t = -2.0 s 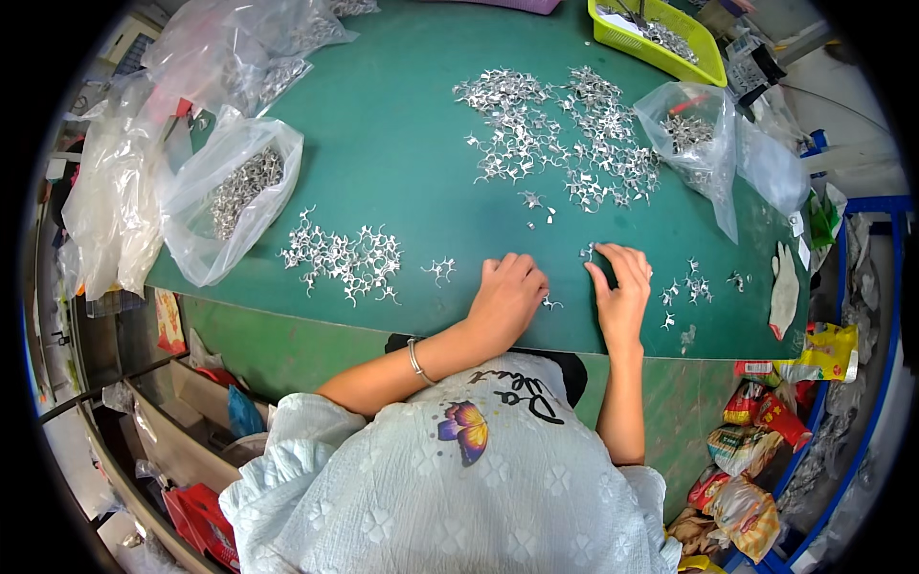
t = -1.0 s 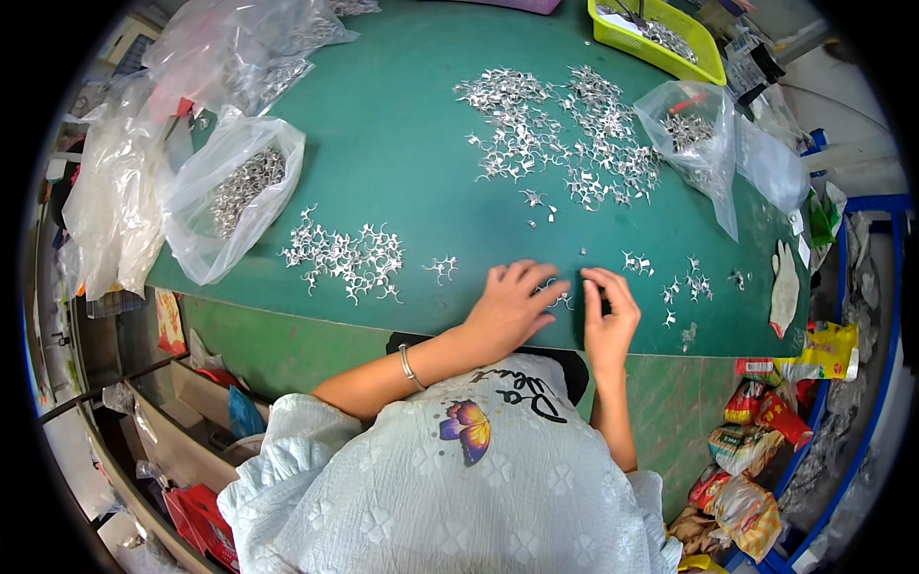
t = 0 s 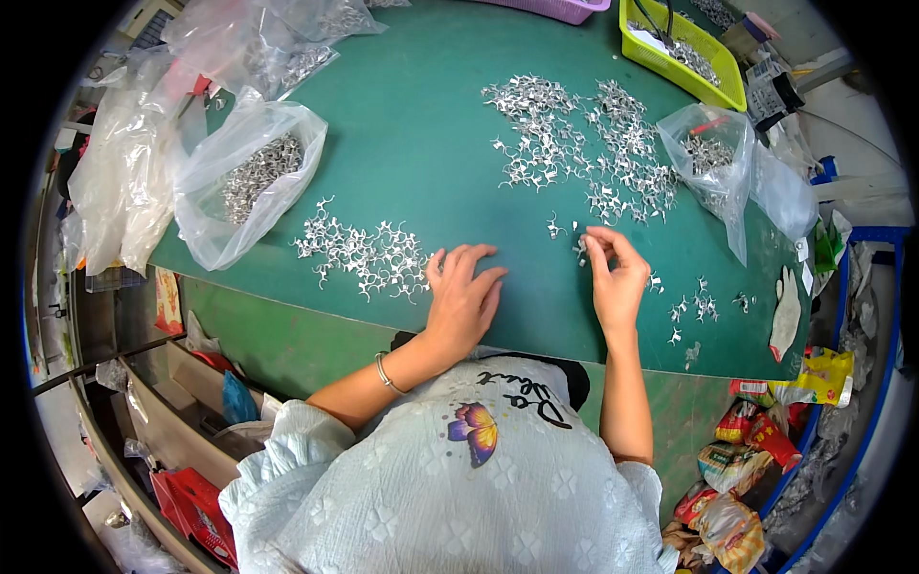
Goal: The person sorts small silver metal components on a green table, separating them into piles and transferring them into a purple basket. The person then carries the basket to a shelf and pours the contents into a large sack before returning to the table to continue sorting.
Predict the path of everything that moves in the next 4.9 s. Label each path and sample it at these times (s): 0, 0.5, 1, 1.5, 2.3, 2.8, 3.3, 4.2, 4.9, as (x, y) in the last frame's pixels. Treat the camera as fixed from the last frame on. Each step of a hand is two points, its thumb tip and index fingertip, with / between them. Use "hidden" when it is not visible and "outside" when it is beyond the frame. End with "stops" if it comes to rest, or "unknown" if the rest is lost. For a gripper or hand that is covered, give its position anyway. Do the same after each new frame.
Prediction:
left hand: (493, 287)/(502, 272) (545, 301)/(555, 275) (528, 301)/(534, 270) (490, 298)/(483, 252) (528, 284)/(532, 271) (505, 301)/(511, 277) (463, 272)/(466, 264) (522, 241)/(530, 222) (536, 281)/(548, 259)
right hand: (587, 241)/(586, 231) (558, 237)/(556, 212) (567, 269)/(573, 254) (631, 230)/(641, 207) (548, 297)/(545, 282) (641, 295)/(648, 292) (622, 290)/(639, 268) (628, 261)/(632, 248) (581, 283)/(585, 275)

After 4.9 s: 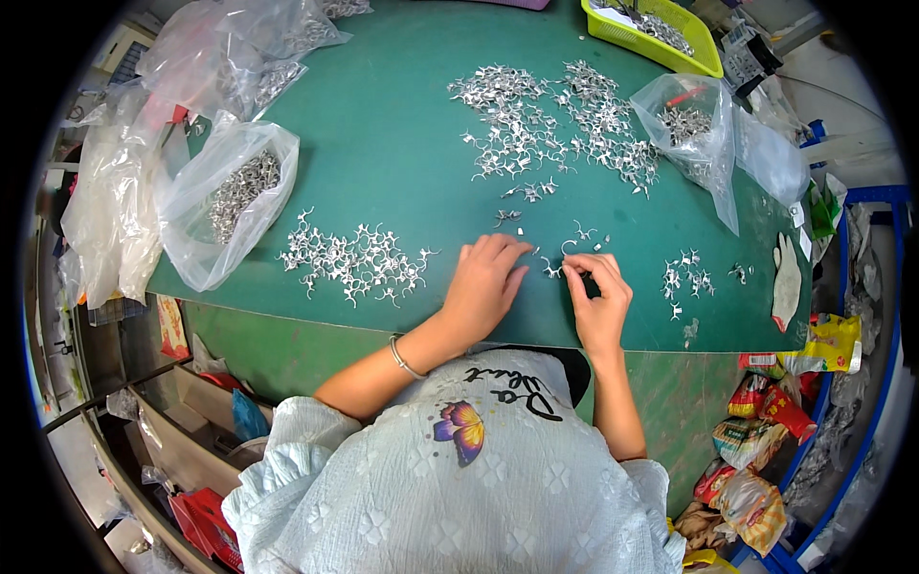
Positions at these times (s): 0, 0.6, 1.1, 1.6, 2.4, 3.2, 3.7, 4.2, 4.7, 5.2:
small silver metal component: (567, 245) (567, 245) (571, 247) (559, 286) (587, 271) hidden hidden hidden hidden hidden
left hand: (520, 271)/(530, 248) (520, 294)/(517, 279) (451, 281)/(450, 264) (548, 300)/(552, 277) (533, 222)/(534, 230) (529, 258)/(535, 231) (524, 277)/(534, 246) (522, 276)/(532, 245) (520, 270)/(535, 236) (531, 311)/(547, 282)
right hand: (567, 268)/(570, 260) (612, 270)/(615, 257) (569, 258)/(578, 256) (575, 284)/(564, 282) (593, 271)/(591, 271) (565, 248)/(579, 208) (582, 276)/(585, 258) (595, 282)/(601, 263) (563, 266)/(565, 238) (579, 286)/(573, 257)

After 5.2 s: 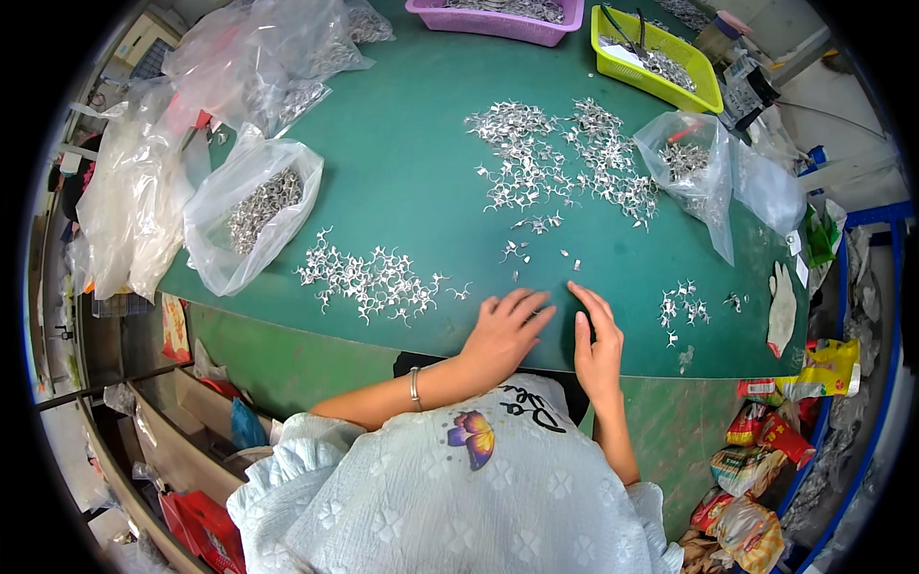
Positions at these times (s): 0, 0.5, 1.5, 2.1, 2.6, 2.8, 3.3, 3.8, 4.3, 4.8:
small silver metal component: hidden hidden hidden hidden hidden hidden hidden hidden (546, 276) (563, 295)
left hand: (533, 337)/(549, 310) (466, 308)/(472, 293) (456, 290)/(469, 270) (502, 258)/(511, 222) (507, 273)/(512, 241) (513, 275)/(520, 244) (509, 275)/(515, 245) (534, 319)/(550, 287) (481, 307)/(496, 292) (473, 304)/(484, 285)
right hand: (579, 315)/(574, 288) (532, 312)/(534, 279) (559, 285)/(573, 248) (568, 280)/(569, 268) (602, 293)/(609, 282) (563, 306)/(564, 291) (642, 320)/(642, 311) (565, 299)/(560, 288) (553, 287)/(551, 278) (585, 302)/(590, 290)

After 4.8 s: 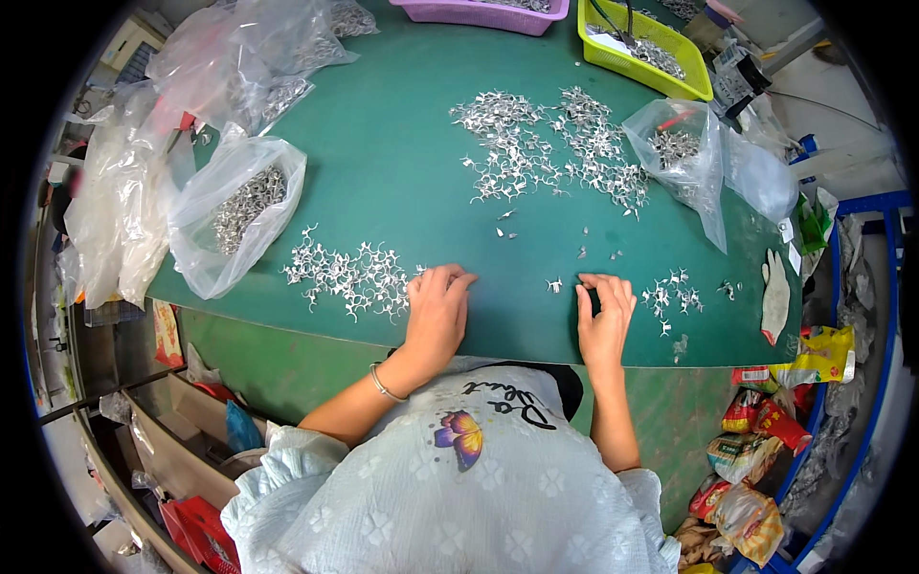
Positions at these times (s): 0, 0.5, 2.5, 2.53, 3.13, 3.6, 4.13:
handful of silver metal components: (671, 297) (671, 297) (614, 333) (609, 339) (573, 377) (571, 378) (574, 392)
small silver metal component: (554, 286) (576, 297) hidden hidden hidden hidden hidden
left hand: (463, 297)/(474, 278) (472, 294)/(480, 275) (588, 332)/(612, 342) (587, 333)/(612, 345) (582, 343)/(607, 365) (565, 349)/(584, 365) (579, 373)/(594, 385)
right hand: (577, 292)/(582, 280) (569, 305)/(574, 288) (590, 353)/(607, 324) (585, 359)/(601, 330) (603, 307)/(614, 281) (571, 396)/(577, 378) (594, 386)/(598, 380)

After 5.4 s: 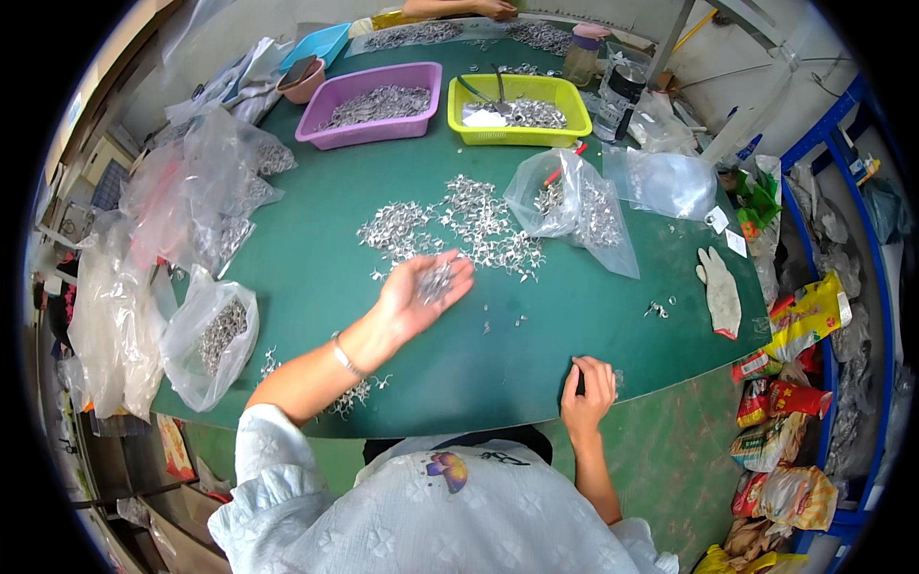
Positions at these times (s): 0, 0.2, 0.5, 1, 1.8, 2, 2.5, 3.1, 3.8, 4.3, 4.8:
handful of silver metal components: (434, 283) (505, 214) (548, 199) (551, 196) hidden hidden hidden hidden hidden hidden hidden
small cluster of metal scraps: hidden hidden hidden hidden hidden hidden hidden hidden (460, 351) (476, 353) (479, 357)
left hand: (433, 259)/(456, 254) (496, 190)/(517, 192) (529, 170)/(549, 177) (537, 164)/(564, 175) (558, 158)/(584, 171) (537, 169)/(555, 171) (439, 325)/(450, 303) (437, 341)/(442, 317) (442, 357)/(450, 337) (474, 374)/(484, 353) (476, 379)/(493, 357)
right hand: (576, 368)/(577, 360) (577, 370)/(578, 362) (578, 371)/(580, 363) (577, 373)/(579, 365) (579, 371)/(580, 363) (579, 370)/(580, 362) (570, 359)/(573, 346) (481, 347)/(480, 307) (472, 371)/(464, 336) (532, 293)/(530, 278) (524, 306)/(524, 282)

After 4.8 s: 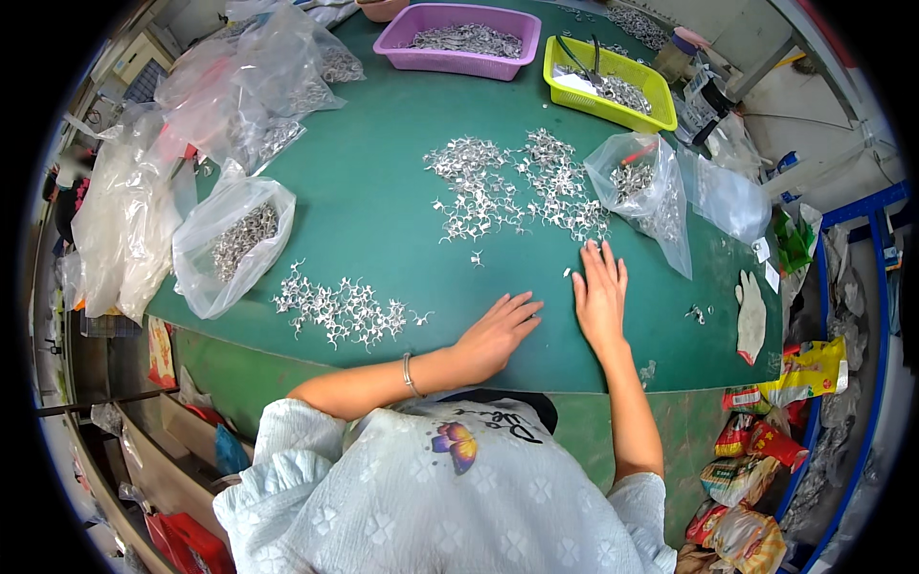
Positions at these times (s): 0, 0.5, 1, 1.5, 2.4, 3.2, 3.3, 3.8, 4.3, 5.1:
left hand: (513, 337)/(536, 318) (544, 279)/(571, 255) (540, 271)/(561, 252) (498, 245)/(508, 221) (440, 48)/(443, 62) (441, 59)/(440, 66) (440, 60)/(440, 66) (443, 52)/(442, 63) (479, 263)/(489, 243) (468, 339)/(479, 314)
right hand: (577, 275)/(583, 252) (576, 293)/(578, 270) (565, 293)/(564, 265) (526, 343)/(524, 306) (519, 343)/(526, 305) (523, 335)/(525, 310) (523, 334)/(526, 310) (522, 332)/(525, 309) (521, 320)/(520, 294) (591, 333)/(602, 302)

